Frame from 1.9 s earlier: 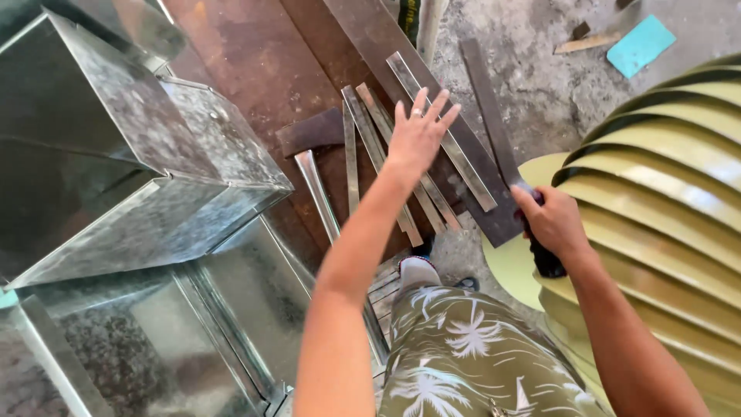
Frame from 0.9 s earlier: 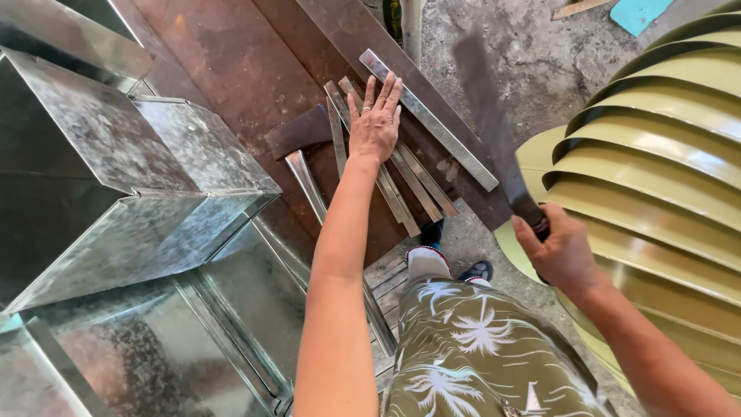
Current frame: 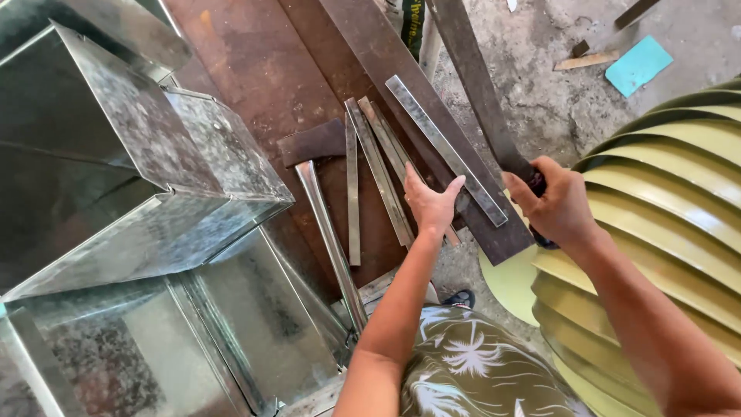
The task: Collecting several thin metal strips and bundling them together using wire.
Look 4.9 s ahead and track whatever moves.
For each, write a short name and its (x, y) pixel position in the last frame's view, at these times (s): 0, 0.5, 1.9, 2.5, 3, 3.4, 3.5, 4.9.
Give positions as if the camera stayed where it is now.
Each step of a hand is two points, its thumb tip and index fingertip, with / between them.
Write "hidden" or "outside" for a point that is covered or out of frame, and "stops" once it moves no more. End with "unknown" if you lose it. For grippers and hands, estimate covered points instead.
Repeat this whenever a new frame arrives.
flat steel beater bar with dark handle: (492, 122) (464, 145) (483, 189) (487, 193) (489, 98) (471, 101) (469, 96) (502, 226)
thin folded metal strip: (447, 151) (446, 153) (396, 177) stops
thin folded metal strip: (380, 171) (380, 171) (368, 168) (432, 151) (437, 148) stops
left hand: (462, 178)/(404, 164) (462, 179)/(412, 162) (386, 198)/(374, 207) (447, 173)/(441, 190) (450, 173)/(444, 179) (463, 185)/(460, 186) (463, 185)/(460, 187) (388, 115)/(410, 79)
right hand: (504, 181)/(521, 184) (468, 159)/(489, 164) (488, 221)/(509, 226) (495, 236)/(510, 231) (489, 147)/(502, 149) (480, 143)/(501, 152) (481, 148)/(499, 157) (514, 266)/(533, 274)

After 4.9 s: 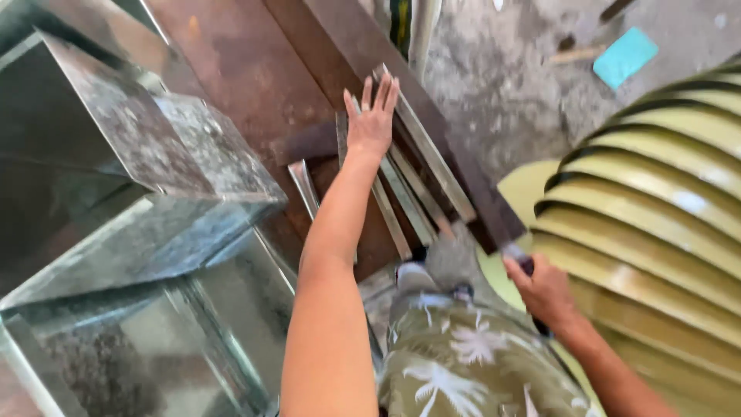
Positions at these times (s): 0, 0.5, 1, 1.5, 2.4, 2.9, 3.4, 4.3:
flat steel beater bar with dark handle: (492, 220) (503, 227) (514, 233) (486, 219) (470, 160) (464, 148) (462, 165) (497, 171)
thin folded metal strip: (425, 145) (421, 149) (434, 141) (428, 136) (436, 150) (426, 151) (389, 174) hidden
thin folded metal strip: (384, 203) (384, 203) (384, 203) (384, 203) (384, 203) (384, 203) (373, 191) (411, 146)
left hand: (375, 117)/(394, 80) (397, 124)/(402, 112) (424, 122)/(431, 102) (416, 119)/(418, 93) (453, 177)/(396, 157) (454, 172)/(411, 165) (378, 185)/(357, 191) (417, 144)/(405, 138)
right hand: (506, 259)/(526, 266) (517, 272)/(528, 283) (526, 272)/(535, 286) (500, 260)/(524, 265) (484, 189)/(512, 189) (477, 183)/(494, 188) (474, 201)/(497, 203) (505, 213)/(513, 226)

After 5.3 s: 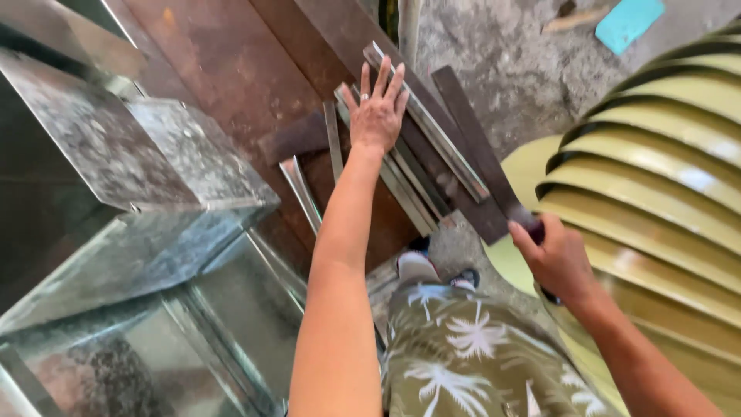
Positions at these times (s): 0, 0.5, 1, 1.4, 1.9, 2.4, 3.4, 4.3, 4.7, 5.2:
flat steel beater bar with dark handle: (494, 180) (491, 135) (463, 124) (455, 105) (513, 197) (514, 212) (477, 173) (454, 146) stops
thin folded metal strip: (427, 122) (423, 121) (423, 125) (422, 130) (393, 140) (426, 137) (427, 142) (379, 157) (376, 159) hidden
left hand: (408, 92)/(402, 64) (418, 109)/(372, 80) (453, 160)/(392, 145) (451, 163)/(392, 145) (405, 141)/(404, 137) (417, 122)/(402, 144) (397, 108)/(382, 76) (401, 175)/(386, 173) (400, 178)/(382, 184) (392, 177)/(385, 185)
right hand: (513, 236)/(533, 241) (509, 193)/(524, 206) (479, 151)/(508, 153) (468, 135)/(485, 153) (525, 236)/(529, 254) (527, 254)/(536, 264) (491, 213)/(512, 218) (467, 184)/(491, 185) stops

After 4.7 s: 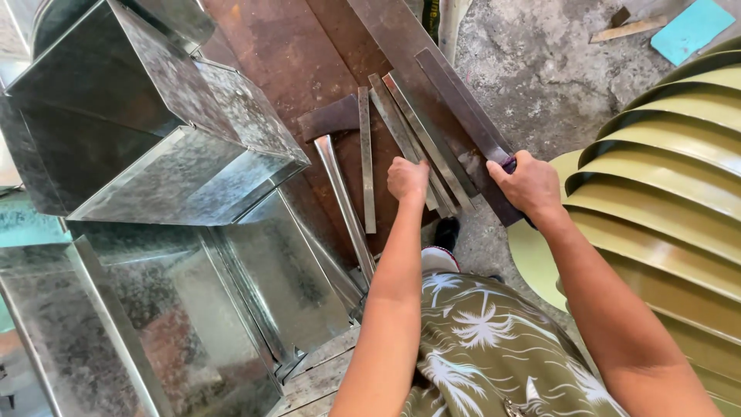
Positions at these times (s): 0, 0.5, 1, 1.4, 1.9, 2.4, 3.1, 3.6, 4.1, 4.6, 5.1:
flat steel beater bar with dark handle: (480, 130) (478, 127) (477, 127) (479, 132) (477, 128) (479, 131) (512, 137) (513, 148) (520, 155) (501, 113) (461, 85)
thin folded metal strip: (367, 160) (367, 160) (367, 160) (367, 160) (367, 160) (364, 156) (445, 109) stops
left hand: (423, 160)/(406, 166) (415, 158)/(409, 167) (421, 150)/(417, 160) (417, 144)/(404, 149) (428, 134)/(417, 145) (372, 165)/(360, 169) (448, 106)/(438, 116) (425, 69)/(422, 47) (430, 75)/(432, 52) (467, 139)/(407, 113) (473, 155)/(416, 133)
right hand: (489, 165)/(515, 169) (487, 165)/(513, 170) (488, 164)/(514, 170) (489, 166)/(515, 170) (489, 165)/(514, 169) (489, 166)/(515, 170) (521, 179)/(529, 196) (526, 225)/(544, 227) (518, 223)/(539, 227) (515, 167)/(535, 176) (482, 135)/(508, 140)

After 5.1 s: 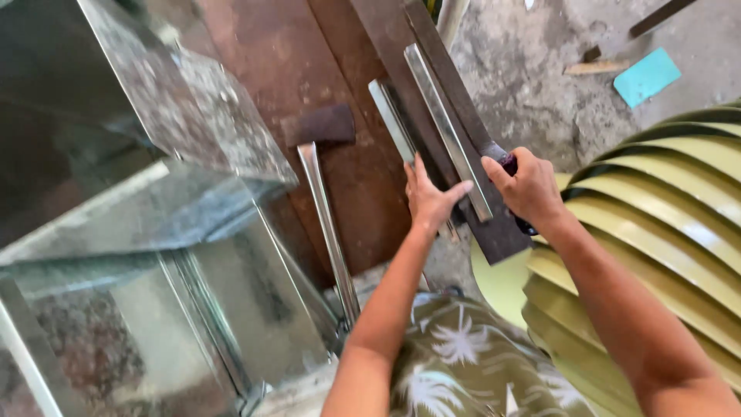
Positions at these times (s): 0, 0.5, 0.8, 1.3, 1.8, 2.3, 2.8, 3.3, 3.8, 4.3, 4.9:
flat steel beater bar with dark handle: (469, 116) (507, 124) (529, 212) (525, 217) (510, 181) (502, 125) (474, 124) (485, 190) (476, 186) stops
thin folded metal strip: (448, 132) (450, 131) (447, 141) (449, 141) (451, 142) (455, 143) (455, 147) (405, 159) hidden hidden hidden
left hand: (469, 187)/(412, 154) (444, 152)/(427, 108) (447, 142)/(451, 141) (404, 113)/(428, 81) (396, 118)/(427, 86) (476, 176)/(412, 153) (483, 170)/(436, 157) (433, 173)/(403, 170) (446, 188)/(397, 159) (442, 184)/(390, 161) (438, 181)/(402, 177)
right hand: (484, 171)/(507, 178) (513, 171)/(517, 191) (530, 248)/(529, 268) (532, 285)/(549, 288) (514, 245)/(533, 252) (516, 186)/(536, 190) (489, 160)/(509, 171) (494, 229)/(510, 234) (488, 228)/(510, 231) (486, 227)/(509, 234) (485, 228)/(505, 234)

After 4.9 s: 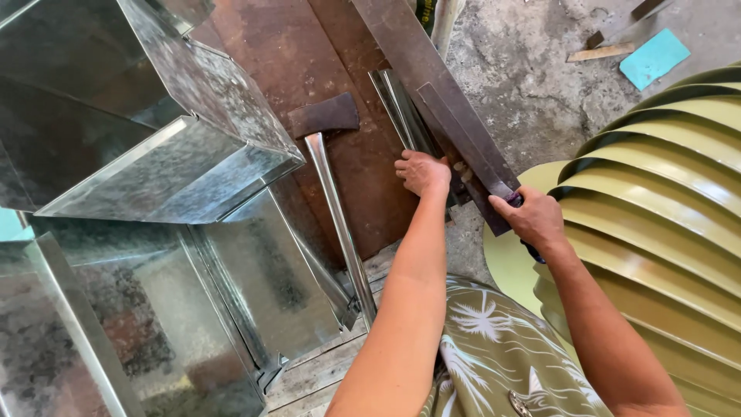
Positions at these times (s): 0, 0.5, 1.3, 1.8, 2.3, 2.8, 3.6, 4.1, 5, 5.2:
flat steel beater bar with dark handle: (477, 162) (476, 167) (497, 189) (417, 343) outside outside outside outside outside outside
bunch of thin metal strips: (417, 141) (416, 139) (411, 246) (404, 410) outside outside outside outside outside outside
left hand: (443, 159)/(407, 158) (432, 156)/(417, 163) (435, 263)/(426, 253) outside outside outside outside outside outside outside

